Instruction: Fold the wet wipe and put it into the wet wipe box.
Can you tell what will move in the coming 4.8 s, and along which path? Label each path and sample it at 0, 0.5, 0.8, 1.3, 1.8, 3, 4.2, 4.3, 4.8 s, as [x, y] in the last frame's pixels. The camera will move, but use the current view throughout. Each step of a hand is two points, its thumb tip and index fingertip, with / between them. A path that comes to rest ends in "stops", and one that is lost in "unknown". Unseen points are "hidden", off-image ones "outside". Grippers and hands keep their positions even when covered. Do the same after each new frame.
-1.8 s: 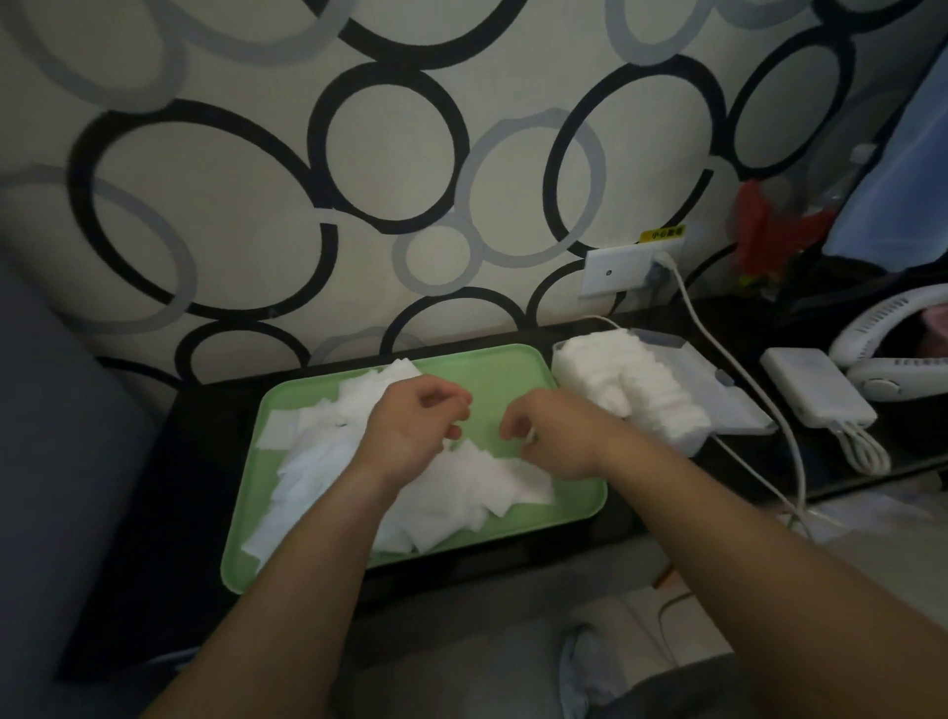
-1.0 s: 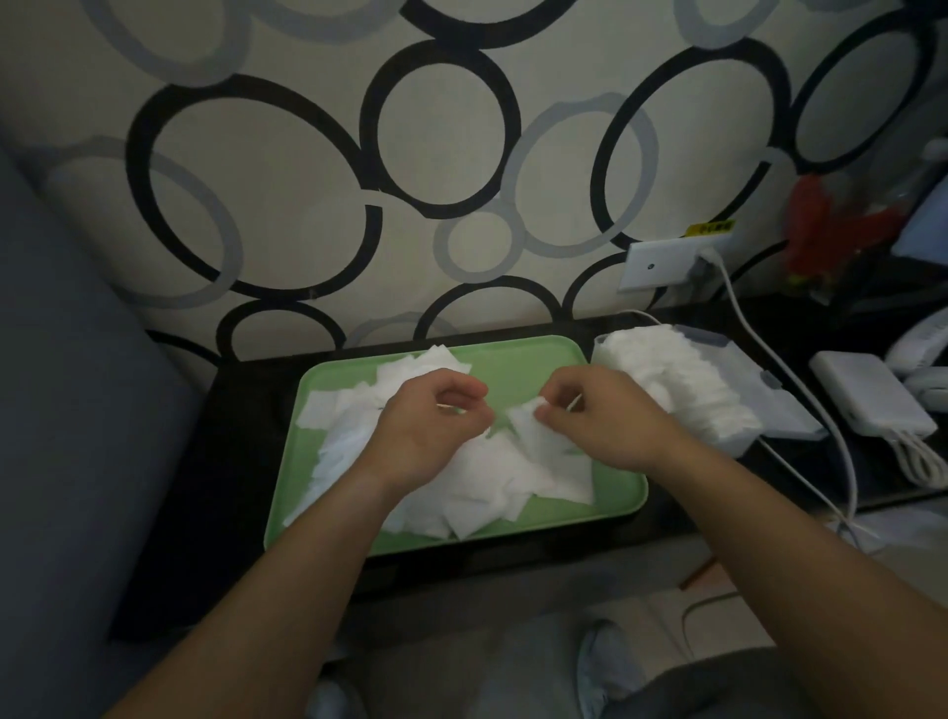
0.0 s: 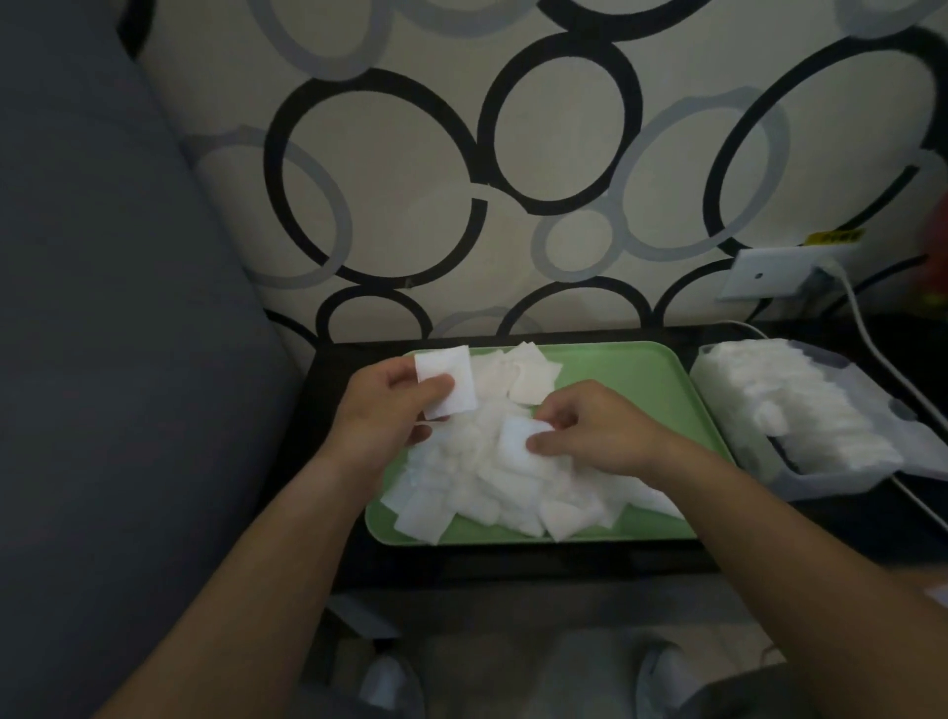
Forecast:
white wet wipe: [446, 381] [477, 389] [488, 405] [513, 395] [515, 393] [527, 394] [464, 397] [465, 397] [488, 404]
white wet wipe: [524, 443] [543, 381] [554, 378] [540, 379] [548, 375] hidden hidden hidden hidden
white wet wipe: hidden hidden hidden hidden hidden hidden [537, 453] [540, 441] [525, 398]
left hand: [448, 375]/[445, 365] [479, 384]/[472, 371] [486, 396]/[482, 386] [503, 384]/[518, 372] [502, 393]/[509, 379] [524, 386]/[524, 372] [459, 389]/[461, 377] [458, 389]/[456, 376] [497, 399]/[493, 384]
right hand: [528, 447]/[535, 443] [546, 379]/[538, 370] [565, 368]/[557, 349] [558, 373]/[548, 361] [557, 369]/[556, 358] [553, 384]/[565, 397] [545, 450]/[538, 443] [553, 436]/[549, 438] [535, 407]/[528, 403]

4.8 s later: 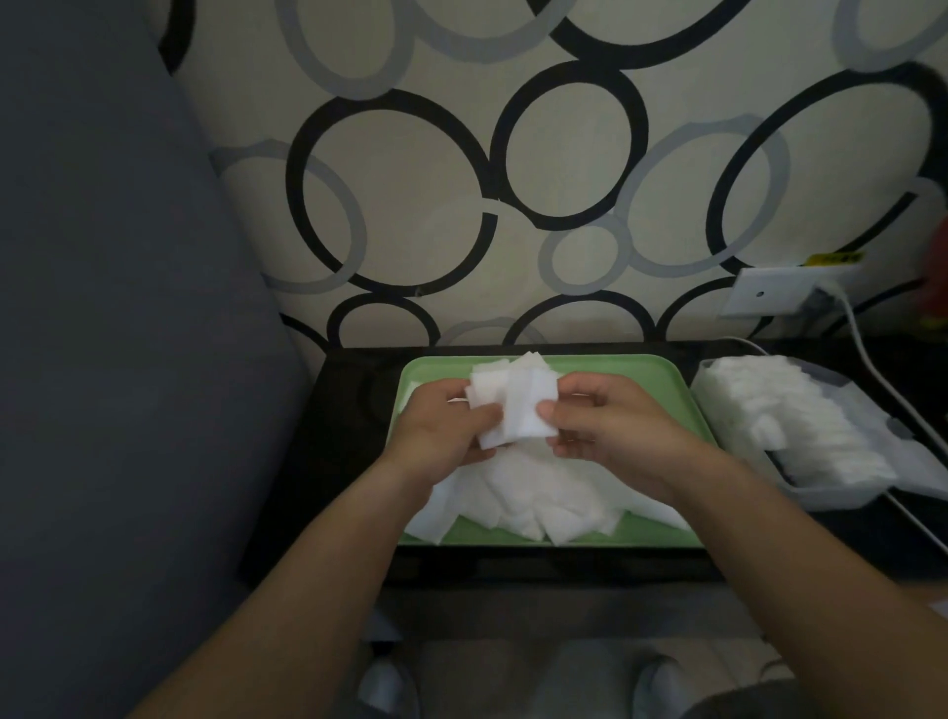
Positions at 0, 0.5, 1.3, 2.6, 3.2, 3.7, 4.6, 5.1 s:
white wet wipe: [493, 409] [507, 410] [492, 384] [502, 422] [584, 425] [797, 382] [762, 409] [774, 422]
white wet wipe: hidden hidden [517, 475] [533, 435] hidden hidden hidden hidden
left hand: [501, 405]/[498, 390] [511, 402]/[520, 395] [492, 378]/[494, 371] [518, 424]/[520, 413] [588, 420]/[587, 412] [740, 437]/[733, 422] [764, 460]/[778, 455] [769, 469]/[787, 459]
right hand: [538, 413]/[532, 409] [518, 413]/[525, 413] [520, 477]/[538, 454] [543, 433]/[543, 405] [584, 416]/[589, 369] [794, 382]/[793, 369] [773, 423]/[747, 406] [807, 449]/[787, 475]

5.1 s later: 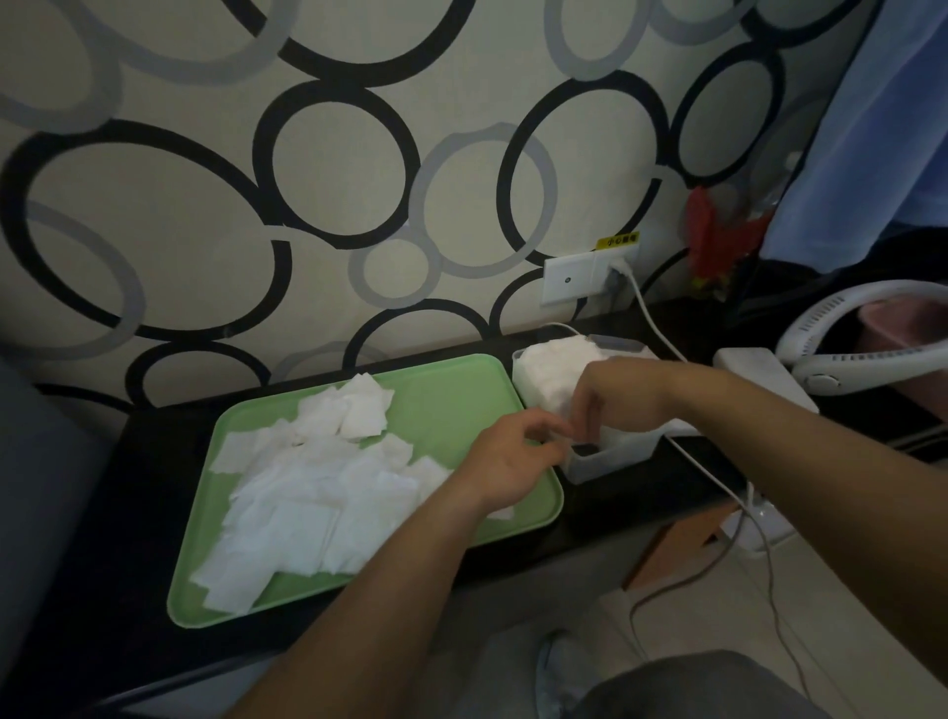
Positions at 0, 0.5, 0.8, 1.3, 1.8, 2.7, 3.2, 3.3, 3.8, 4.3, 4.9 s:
white wet wipe: hidden hidden hidden hidden [368, 490] [311, 448] [314, 456] [322, 455] [344, 469] [285, 473] [199, 479]
white wet wipe: hidden hidden hidden hidden hidden [389, 532] [375, 486] [359, 481] [352, 471] hidden hidden
left hand: [563, 445]/[576, 433] [560, 439]/[574, 434] [563, 445]/[576, 432] [397, 417]/[408, 409] [339, 495]/[343, 470] [311, 452]/[310, 438] [313, 463]/[312, 451] [323, 467]/[323, 451] [337, 458]/[358, 462] [277, 462]/[285, 468] [188, 469]/[202, 469]
right hand: [595, 419]/[582, 446] [576, 401]/[547, 423] [590, 401]/[556, 431] [453, 418]/[435, 431] [372, 519]/[379, 476] [391, 546]/[383, 498] [382, 474]/[371, 466] [368, 477]/[360, 456] [348, 466]/[359, 438] [316, 452]/[326, 438] [295, 540]/[296, 504]

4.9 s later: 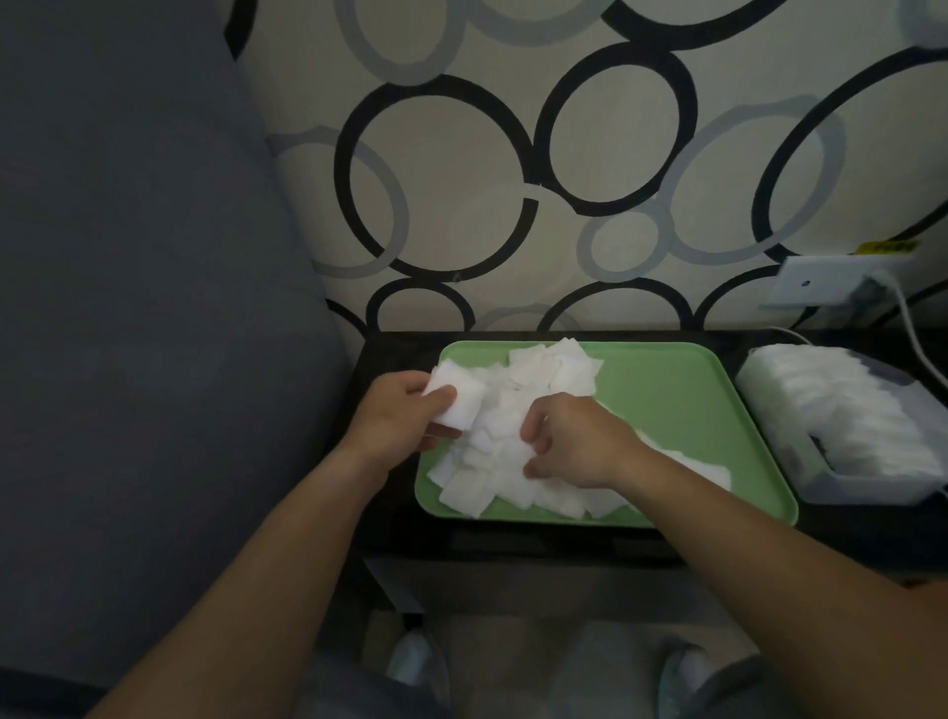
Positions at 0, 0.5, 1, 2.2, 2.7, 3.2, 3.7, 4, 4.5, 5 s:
white wet wipe: [456, 396] [497, 396] [556, 412] [557, 399] [539, 388] [561, 399] [582, 403] [565, 408] [515, 378] [515, 374]
white wet wipe: [518, 457] [521, 419] [557, 415] hidden hidden hidden hidden hidden hidden hidden
white wet wipe: hidden hidden hidden [568, 475] [594, 424] [607, 400] [587, 404] hidden hidden hidden
white wet wipe: hidden hidden hidden hidden hidden hidden hidden hidden [556, 441] [595, 418]
left hand: [451, 385]/[459, 388] [506, 400]/[512, 392] [552, 377]/[562, 392] [546, 390]/[559, 385] [527, 382]/[530, 367] [555, 391]/[561, 384] [575, 402]/[590, 392] [562, 368]/[568, 384] [513, 373]/[508, 362] [513, 368]/[507, 356]
right hand: [521, 470]/[525, 440] [534, 413]/[528, 402] [563, 404]/[571, 395] [587, 492]/[563, 451] [616, 422]/[611, 419] [617, 386]/[609, 368] [589, 386]/[595, 372] [567, 379]/[581, 374] [564, 457]/[568, 417] [615, 401]/[606, 404]

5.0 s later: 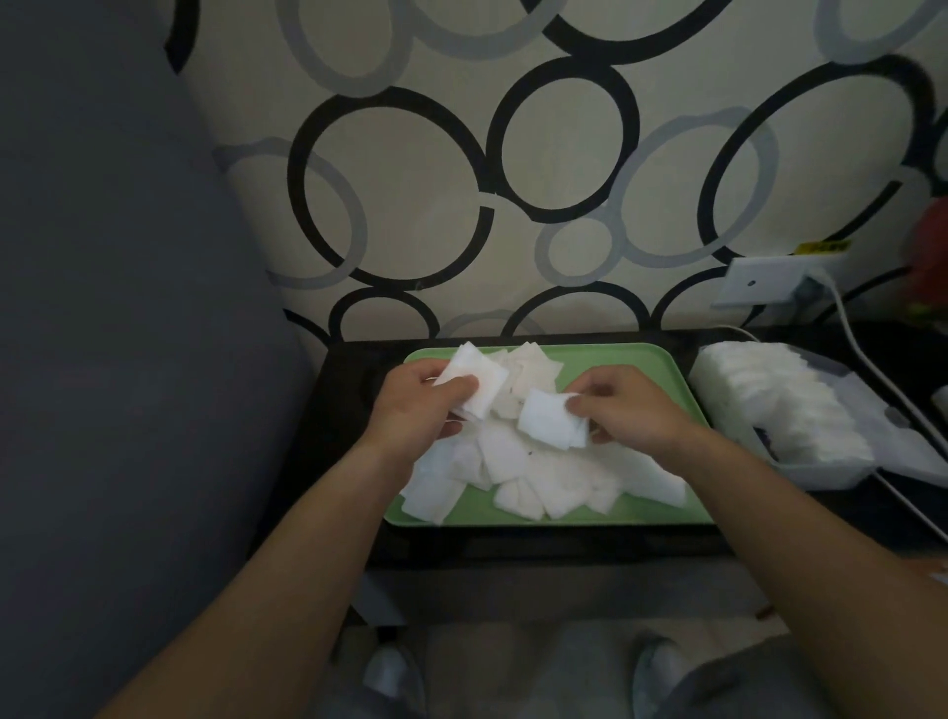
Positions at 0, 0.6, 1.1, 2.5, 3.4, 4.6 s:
white wet wipe: [472, 379] [489, 395] [535, 414] [540, 411] [640, 406] [795, 417]
left hand: [469, 374]/[464, 362] [491, 388]/[490, 376] [530, 413]/[541, 397] [519, 378]/[525, 381] [648, 423]/[632, 385] [772, 440]/[773, 436]
right hand: [571, 402]/[563, 405] [555, 407]/[548, 391] [546, 420]/[556, 392] [555, 406]/[559, 394] [641, 406]/[640, 363] [791, 424]/[752, 407]

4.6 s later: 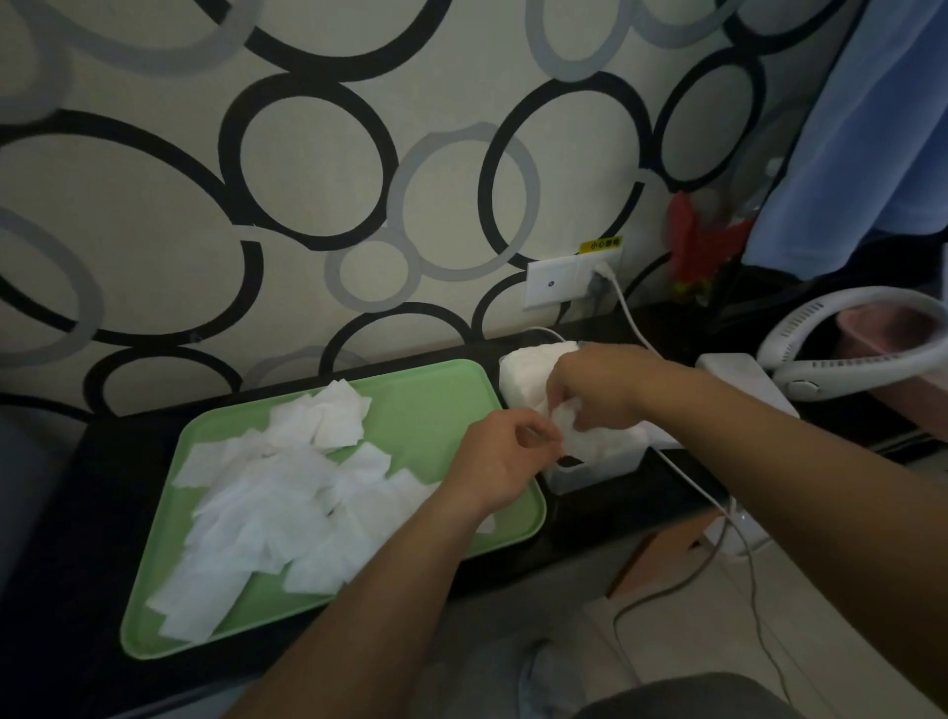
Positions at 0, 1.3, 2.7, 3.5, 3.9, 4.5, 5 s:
white wet wipe: [464, 509] [464, 509] [449, 453] [427, 413] [436, 433] [403, 448] [408, 440]
white wet wipe: hidden hidden [391, 472] [389, 445] [382, 432] [397, 444] [410, 438]
left hand: [559, 444]/[560, 439] [526, 437]/[539, 434] [386, 477]/[385, 466] [379, 449]/[371, 443] [362, 441]/[374, 435] [385, 448]/[386, 442] [395, 442]/[385, 435]
right hand: [575, 423]/[545, 411] [569, 397]/[548, 394] [454, 472]/[448, 467] [410, 434]/[415, 425] [437, 441]/[427, 437] [402, 452]/[388, 447] [406, 439]/[400, 441]

